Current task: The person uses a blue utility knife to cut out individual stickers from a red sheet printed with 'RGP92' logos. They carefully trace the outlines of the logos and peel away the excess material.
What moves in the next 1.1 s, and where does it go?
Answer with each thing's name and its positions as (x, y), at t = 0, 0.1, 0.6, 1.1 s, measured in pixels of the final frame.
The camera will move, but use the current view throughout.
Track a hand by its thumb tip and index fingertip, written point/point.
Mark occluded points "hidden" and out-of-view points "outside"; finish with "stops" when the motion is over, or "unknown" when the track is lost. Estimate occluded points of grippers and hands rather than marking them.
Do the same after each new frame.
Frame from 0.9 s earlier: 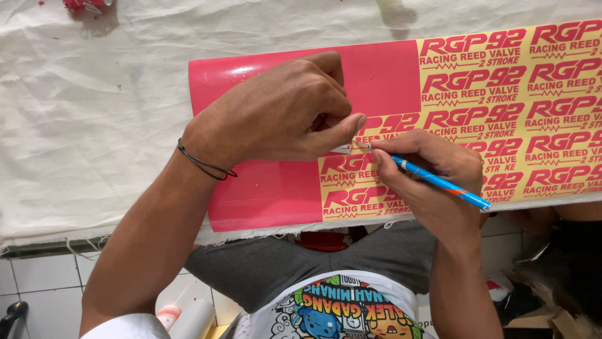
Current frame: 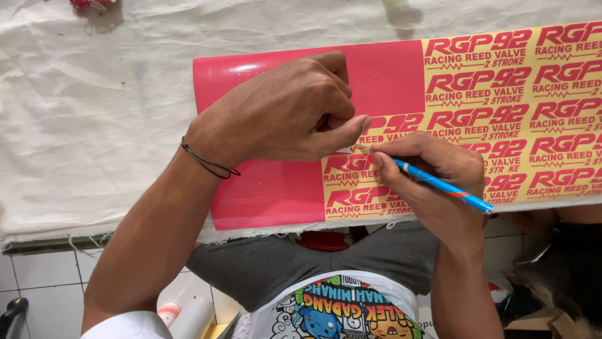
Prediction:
right hand: (377, 155)/(377, 153) (376, 156)/(380, 152) (382, 149)/(382, 141) (381, 155)/(382, 143)

